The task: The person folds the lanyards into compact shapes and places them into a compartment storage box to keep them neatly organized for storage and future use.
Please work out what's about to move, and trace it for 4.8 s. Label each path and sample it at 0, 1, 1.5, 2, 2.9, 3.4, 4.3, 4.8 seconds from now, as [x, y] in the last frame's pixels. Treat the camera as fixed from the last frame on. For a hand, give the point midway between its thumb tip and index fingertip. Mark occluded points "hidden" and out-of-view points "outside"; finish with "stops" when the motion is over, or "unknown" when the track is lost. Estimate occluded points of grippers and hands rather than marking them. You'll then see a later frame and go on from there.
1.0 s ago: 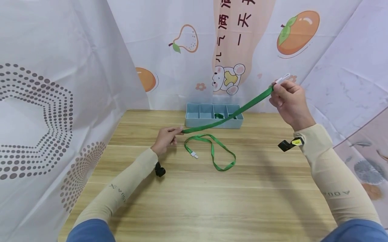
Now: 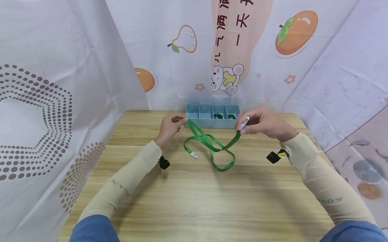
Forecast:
green lanyard with white clip: [213, 146] [202, 143] [204, 146] [204, 142] [208, 137] [211, 136] [213, 133] [216, 133]
left hand: [185, 118] [169, 109] [182, 108] [193, 111] [208, 122] [208, 123] [210, 144] [214, 148]
right hand: [239, 133] [241, 164] [229, 152] [216, 140] [211, 120] [212, 121] [214, 115] [216, 113]

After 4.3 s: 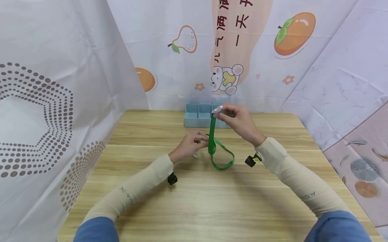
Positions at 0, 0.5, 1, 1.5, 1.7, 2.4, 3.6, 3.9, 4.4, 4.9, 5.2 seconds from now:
green lanyard with white clip: [212, 132] [215, 132] [214, 130] [218, 121] [218, 122] [222, 119] [202, 137] [203, 136] [204, 131] [212, 136] [213, 136]
left hand: [209, 143] [213, 147] [211, 147] [208, 140] [209, 142] [208, 142] [198, 125] [198, 125] [202, 126] [211, 135] [213, 137]
right hand: [214, 114] [215, 112] [220, 108] [228, 100] [228, 99] [233, 97] [207, 153] [206, 156] [208, 149] [215, 127] [215, 127]

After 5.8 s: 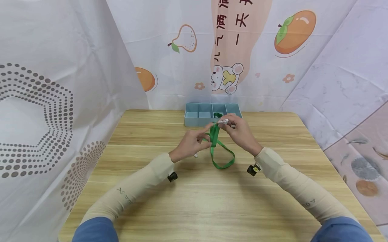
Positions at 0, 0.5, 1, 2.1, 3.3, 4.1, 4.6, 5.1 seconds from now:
green lanyard with white clip: [215, 134] [216, 134] [218, 135] [216, 126] [217, 132] [211, 130] [211, 132] [212, 134]
right hand: [217, 125] [217, 123] [219, 124] [222, 117] [217, 126] [210, 138] [210, 144] [212, 138]

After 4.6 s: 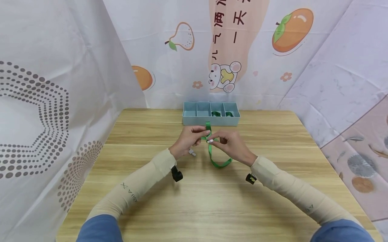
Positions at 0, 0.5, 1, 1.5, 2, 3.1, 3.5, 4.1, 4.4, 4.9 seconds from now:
green lanyard with white clip: [209, 131] [210, 132] [212, 134] [213, 137] [214, 138] [212, 136] [210, 143] [209, 135] stops
left hand: [208, 131] [208, 132] [211, 135] [211, 139] [213, 140] [211, 139] [211, 139] [209, 134] [207, 132] [204, 133]
right hand: [208, 143] [210, 137] [213, 131] [213, 134] [213, 136] [211, 137] stops

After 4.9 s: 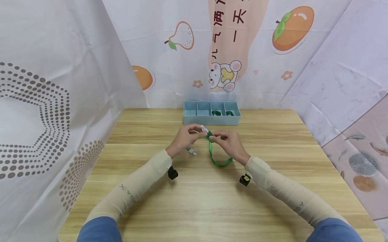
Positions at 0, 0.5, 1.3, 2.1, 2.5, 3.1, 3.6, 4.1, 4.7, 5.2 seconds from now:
green lanyard with white clip: [209, 134] [212, 131] [213, 133] [211, 130] [209, 124] [207, 116] [206, 113] [206, 111] [205, 109] [206, 108]
left hand: [205, 133] [191, 120] [181, 116] stops
right hand: [209, 137] [213, 135] [214, 136] [212, 134] [210, 128] [207, 119] [205, 116] [206, 114] [205, 111] [207, 110]

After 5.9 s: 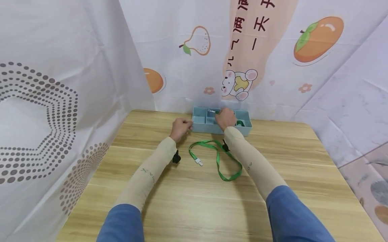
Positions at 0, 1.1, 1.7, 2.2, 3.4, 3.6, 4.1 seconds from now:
green lanyard with white clip: [216, 113] [212, 121] stops
left hand: [191, 123] [191, 123] [191, 123] [191, 122] [193, 142] [194, 148] [192, 150]
right hand: [219, 117] [216, 119] [214, 120] [213, 120] [223, 140] [224, 145] [226, 158]

